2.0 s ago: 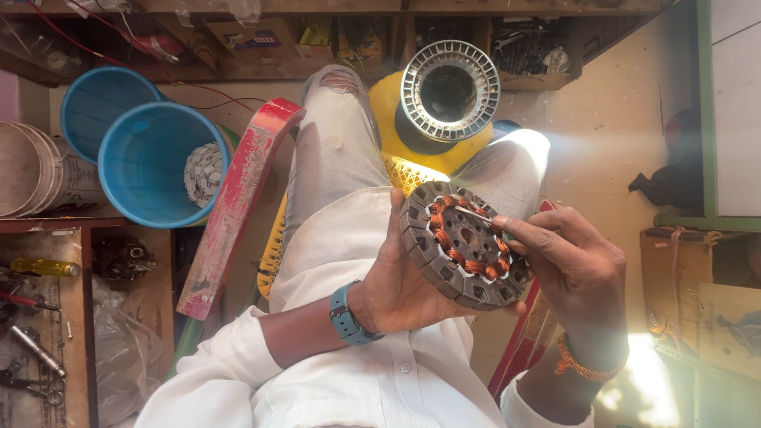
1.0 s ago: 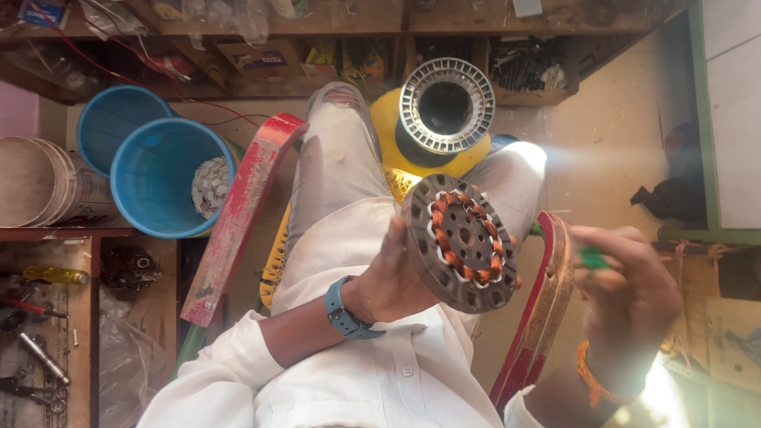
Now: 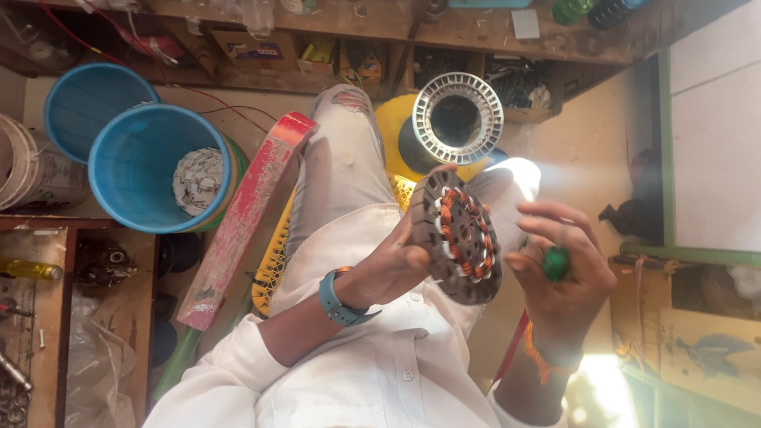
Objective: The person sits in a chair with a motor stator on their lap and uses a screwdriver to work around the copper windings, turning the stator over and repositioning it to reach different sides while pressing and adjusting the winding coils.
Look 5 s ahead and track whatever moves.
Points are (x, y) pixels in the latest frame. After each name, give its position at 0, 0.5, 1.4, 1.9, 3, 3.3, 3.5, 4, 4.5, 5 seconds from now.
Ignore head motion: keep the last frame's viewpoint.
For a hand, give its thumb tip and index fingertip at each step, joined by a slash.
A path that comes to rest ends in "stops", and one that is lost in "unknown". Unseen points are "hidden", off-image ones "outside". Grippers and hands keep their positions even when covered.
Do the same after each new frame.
round motor stator with copper windings: (458, 238) (454, 263) (463, 255) (465, 248) (449, 238) (450, 242) (451, 246) (436, 227) (436, 237) (366, 247)
green-handled screwdriver: (554, 260) (543, 234) (637, 193) (657, 221) (566, 275) (528, 275) (527, 277) (494, 259) (481, 227) (382, 204)
left hand: (418, 262)/(448, 174) (383, 220)/(478, 220) (398, 191)/(499, 227) (401, 192)/(495, 216) (398, 201)/(458, 193) (420, 267)/(442, 178) (435, 306)/(436, 173) (442, 286)/(416, 167) (420, 300)/(425, 182) (336, 265)/(359, 232)
right hand: (501, 254)/(522, 223) (492, 218)/(510, 208) (612, 183)/(602, 193) (625, 224)/(620, 221) (580, 276)/(561, 248) (561, 281)/(529, 259) (541, 292)/(510, 257) (516, 253)/(481, 233) (479, 221)/(450, 207) (392, 206)/(367, 212)

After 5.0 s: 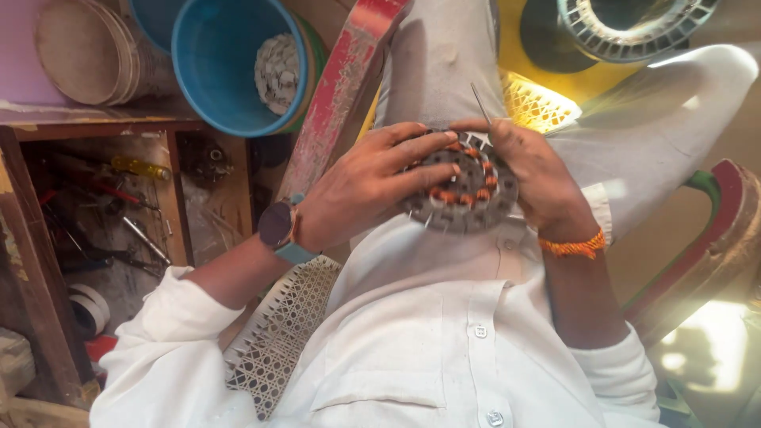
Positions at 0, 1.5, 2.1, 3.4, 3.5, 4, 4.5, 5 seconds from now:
round motor stator with copper windings: (461, 182) (455, 161) (438, 132) (449, 139) (451, 134) (457, 131) (459, 128) (462, 126)
green-handled screwdriver: (490, 124) (538, 199) (568, 160) (514, 140) (540, 150) (497, 168) (476, 169) (473, 165)
left hand: (422, 200)/(455, 166) (432, 182)/(436, 150) (429, 151)/(434, 110) (434, 152)/(443, 122) (433, 150)/(450, 113) (449, 145)/(457, 113) (449, 146)/(474, 108) (450, 142)/(471, 107)
right hand: (505, 130)/(467, 132) (529, 202)/(536, 188) (549, 164)/(544, 138) (494, 149)/(492, 128) (515, 148)/(503, 132) (490, 165)/(482, 147) (469, 170)/(463, 145) (467, 166)/(466, 140)

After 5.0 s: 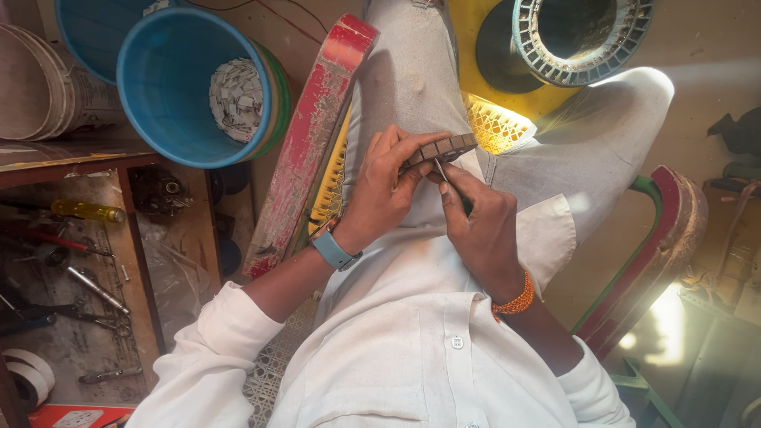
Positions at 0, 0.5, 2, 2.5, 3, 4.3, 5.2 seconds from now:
round motor stator with copper windings: (438, 151) (446, 177) (441, 132) (423, 157) (409, 131) (420, 146) (431, 152)
green-handled screwdriver: (451, 187) (480, 229) hidden hidden (683, 168) (521, 167) (515, 171)
left hand: (427, 166)/(446, 133) (426, 194)/(450, 140) (460, 155)/(467, 87) (417, 201)/(446, 202) (405, 182)/(437, 159) (410, 194)/(421, 174) (420, 199)/(428, 181)
right hand: (445, 189)/(441, 163) (476, 214)/(471, 201) unknown

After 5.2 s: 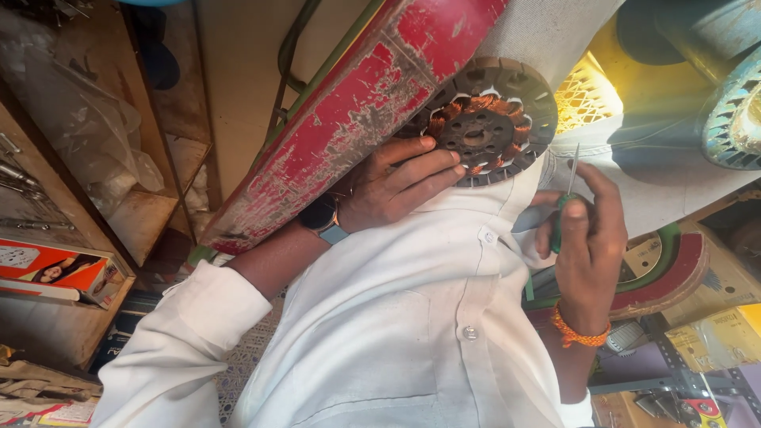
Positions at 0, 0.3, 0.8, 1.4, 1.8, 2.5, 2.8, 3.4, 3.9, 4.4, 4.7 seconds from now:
round motor stator with copper windings: (482, 125) (481, 126) (482, 125) (479, 115) (494, 123) (495, 134) (492, 133) (488, 117) stops
green-handled screwdriver: (565, 202) (600, 190) (587, 212) (531, 220) (531, 222) (502, 212) (504, 200) (503, 207) (501, 207) stops
left hand: (441, 180)/(461, 173) (448, 194)/(461, 185) (451, 197)/(455, 188) (460, 196)/(519, 134) (464, 185)/(526, 94) (489, 185)/(548, 149) (490, 183)/(525, 147) (492, 184)/(508, 147) (493, 183)/(514, 143) (496, 180)/(522, 147) (495, 179)/(522, 145)
right hand: (584, 194)/(578, 169) (605, 189)/(594, 179) (614, 206)/(588, 195) (515, 223)/(537, 201) (514, 220)/(536, 209) (500, 207)/(512, 201) (495, 203)/(501, 191) (490, 206)/(504, 181) (489, 206)/(504, 180) (486, 204)/(497, 178) (488, 202)/(498, 175)

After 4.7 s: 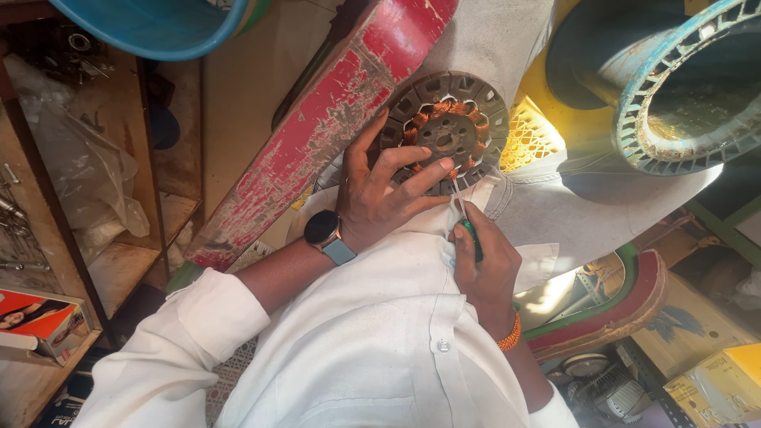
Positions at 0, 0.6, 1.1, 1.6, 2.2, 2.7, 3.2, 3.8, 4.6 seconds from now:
round motor stator with copper windings: (445, 134) (445, 135) (443, 133) (446, 134) (450, 136) (445, 135) (446, 139) (447, 139) (532, 153)
green-handled screwdriver: (466, 225) (465, 221) (468, 216) (471, 214) (484, 211) (484, 201) (480, 197) (484, 217) hidden
left hand: (460, 195)/(474, 150) (461, 195)/(477, 149) (460, 200)/(471, 155) (450, 196)/(464, 172) (443, 195)/(457, 179) (451, 194)/(465, 169) (453, 200)/(470, 155) (454, 199)/(479, 155) (525, 279)/(549, 128)
right hand: (458, 223)/(465, 198) (457, 219)/(460, 193) (457, 211)/(464, 184) (462, 214)/(470, 192) (480, 221)/(479, 193) (477, 213)/(475, 188) (483, 204)/(481, 180) (489, 207)/(487, 181) (566, 107)/(507, 111)

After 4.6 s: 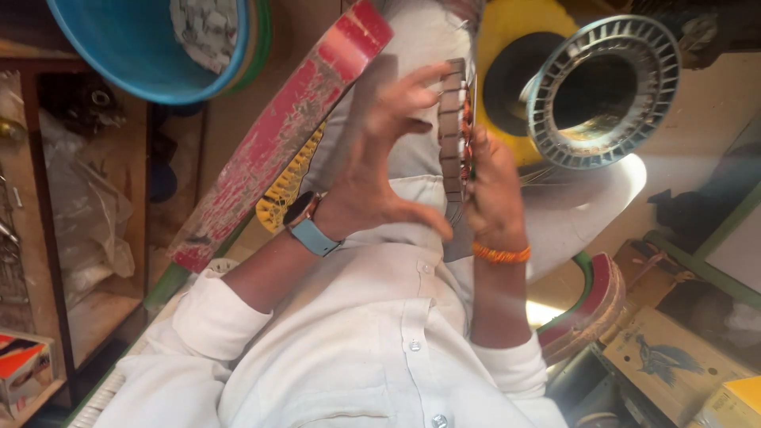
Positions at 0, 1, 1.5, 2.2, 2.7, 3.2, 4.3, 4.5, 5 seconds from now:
round motor stator with copper windings: (455, 133) (404, 185) (409, 198) (461, 201) (483, 219) (470, 229) (475, 248) (476, 252) (485, 251)
green-handled screwdriver: hidden (536, 242) (596, 260) (595, 240) (555, 230) (598, 268) (560, 239) (568, 230) (576, 224)
left hand: (462, 237)/(443, 86) (286, 142)/(470, 111) (340, 104)/(496, 156) (358, 130)/(516, 167) (394, 140)/(527, 193) (401, 138)/(530, 191) (410, 154)/(539, 204) (412, 153)/(538, 213) (424, 156)/(543, 217)
right hand: (481, 104)/(443, 117) (576, 241)/(545, 211) (580, 264)/(571, 233) (610, 242)/(610, 211) (555, 241)/(561, 214) (564, 260)/(606, 232) (563, 251)/(584, 222) (567, 251)/(575, 217) (573, 256)/(574, 215)

